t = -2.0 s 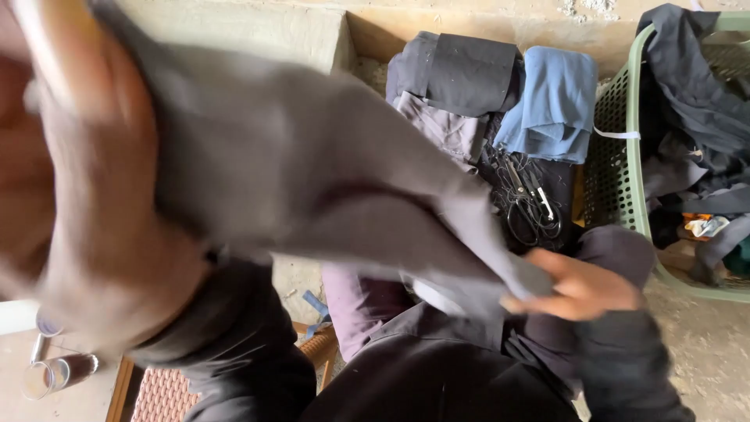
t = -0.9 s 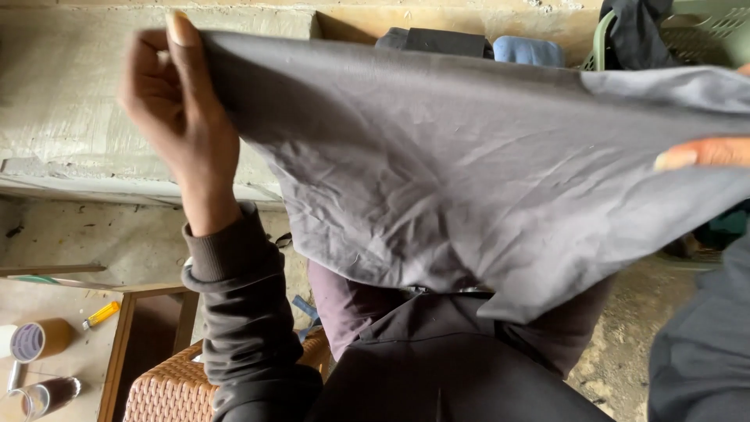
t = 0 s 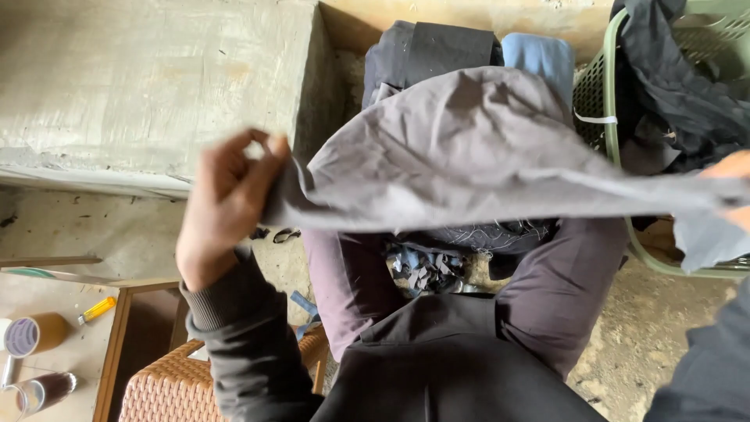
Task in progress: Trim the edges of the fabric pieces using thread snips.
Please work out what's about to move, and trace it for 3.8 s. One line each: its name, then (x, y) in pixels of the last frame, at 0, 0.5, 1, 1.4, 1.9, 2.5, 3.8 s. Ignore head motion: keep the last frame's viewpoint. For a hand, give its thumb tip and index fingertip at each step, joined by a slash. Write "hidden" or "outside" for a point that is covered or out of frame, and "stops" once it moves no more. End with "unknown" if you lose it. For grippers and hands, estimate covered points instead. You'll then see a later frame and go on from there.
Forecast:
large grey fabric piece: (469, 158) (456, 216) (447, 186) (449, 181) (448, 222) (435, 208) (470, 214)
left hand: (285, 148)/(297, 161) (290, 298)/(281, 312) (486, 278)/(498, 232) (500, 257)/(495, 264) (440, 380)/(439, 374) (445, 255)/(437, 260) (460, 177)/(432, 175)
right hand: (749, 194)/outside (675, 329)/(652, 309) (545, 256)/(528, 246) (556, 229)/(540, 212) (557, 203)/(543, 186) (496, 168)/(511, 154) (513, 221)/(559, 219)

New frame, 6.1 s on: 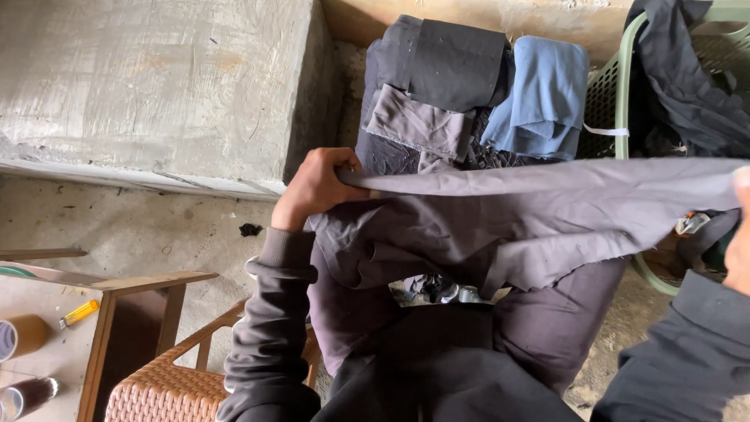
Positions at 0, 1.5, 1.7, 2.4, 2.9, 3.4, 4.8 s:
large grey fabric piece: (492, 217) (458, 213) (449, 211) (453, 213) (462, 229) (461, 206) (474, 211)
left hand: (369, 198)/(355, 184) (377, 171)/(371, 177) (370, 148)/(377, 157) (396, 136)/(400, 146) (460, 158)/(470, 158) (459, 119)/(442, 113) (502, 168)/(478, 32)
right hand: (727, 175)/(720, 193) (552, 211)/(565, 206) (554, 220)/(564, 219) (520, 294)/(517, 263) (505, 240)/(500, 209) (493, 194)/(496, 191) (522, 174)/(523, 173)

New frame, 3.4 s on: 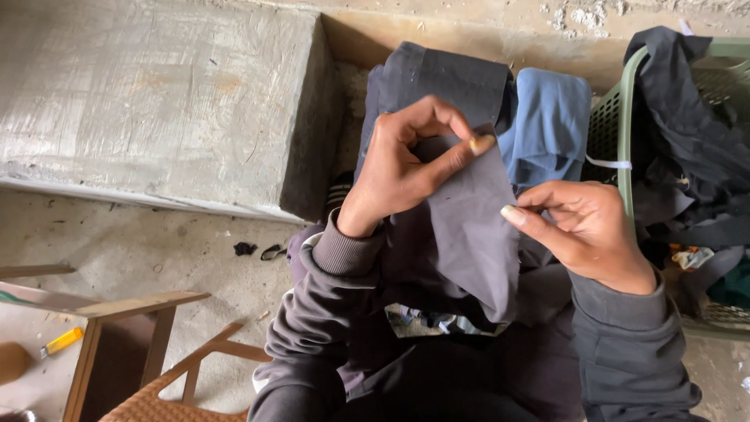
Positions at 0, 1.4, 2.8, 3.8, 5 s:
large grey fabric piece: (478, 229) (493, 235) (502, 227) (504, 228) (503, 222)
left hand: (482, 144)/(466, 138) (525, 195)/(508, 62) (527, 175)/(498, 88) (530, 179)/(495, 74) (530, 177)/(500, 77)
right hand: (508, 216)/(511, 213) (540, 198)/(541, 197) (543, 183)/(538, 185) (555, 180)/(552, 173) (597, 148)/(586, 153)

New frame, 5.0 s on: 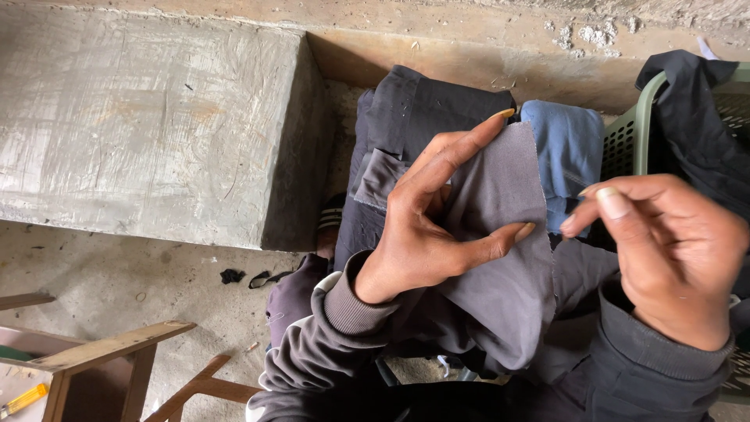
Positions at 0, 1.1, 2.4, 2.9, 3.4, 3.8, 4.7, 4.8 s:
left hand: (532, 229)/(496, 123) (532, 239)/(499, 128) (537, 249)/(522, 140) (533, 243)/(513, 134) (531, 250)/(510, 130) (534, 253)/(511, 131) (535, 254)/(515, 138) (535, 253)/(517, 137)
right hand: (604, 192)/(592, 194) (561, 237)/(556, 233) (586, 203)/(588, 213) (607, 196)/(609, 186) (579, 250)/(557, 235) (562, 256)/(553, 244) (657, 179)/(665, 174) (628, 190)/(635, 168)

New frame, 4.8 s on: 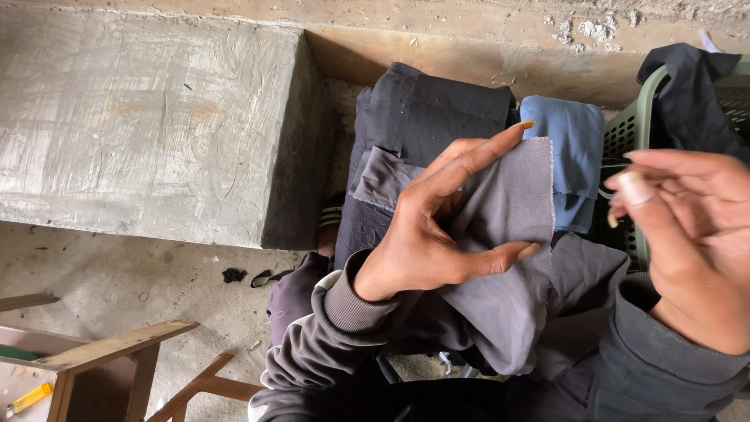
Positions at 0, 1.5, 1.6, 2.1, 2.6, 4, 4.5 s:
large grey fabric piece: (506, 287) (505, 285) (504, 285) (505, 286) (506, 286) (505, 278) (508, 272)
left hand: (534, 249)/(515, 132) (533, 247)/(504, 128) (533, 247)/(503, 127) (535, 250)/(509, 133) (534, 248)/(511, 129) (530, 236)/(493, 117) (527, 232)/(483, 112)
right hand: (629, 185)/(636, 162) (555, 255)/(554, 240) (553, 248)/(556, 242) (563, 236)/(564, 213) (659, 199)/(646, 216) (567, 261)/(566, 264) (572, 248)/(567, 246)

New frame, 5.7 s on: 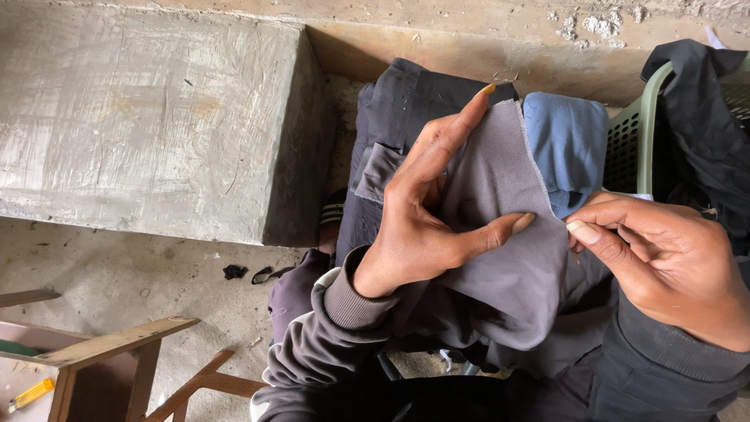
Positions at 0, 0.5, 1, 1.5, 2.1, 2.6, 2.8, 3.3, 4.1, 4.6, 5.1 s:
large grey fabric piece: (510, 264) (505, 261) (464, 242) (475, 246) (475, 252) (471, 210) (471, 210) (474, 212) (474, 239) (470, 246) (471, 252)
left hand: (529, 220)/(476, 95) (524, 213)/(477, 97) (477, 152)/(420, 177) (505, 206)/(487, 154) (501, 220)/(474, 155) (501, 232)/(478, 164) (503, 238)/(478, 168) (505, 239)/(476, 158) (496, 209)/(461, 157) (491, 212)/(458, 161) (492, 223)/(455, 175)
right hand: (579, 235)/(572, 232) (571, 239)/(561, 238) (523, 196)/(513, 202) (522, 204)/(512, 201) (524, 218)/(514, 216) (552, 206)/(540, 204) (535, 227)/(524, 190) (529, 218)/(528, 221) (528, 215)/(522, 222) (554, 194)/(546, 195) (663, 149)/(656, 149)

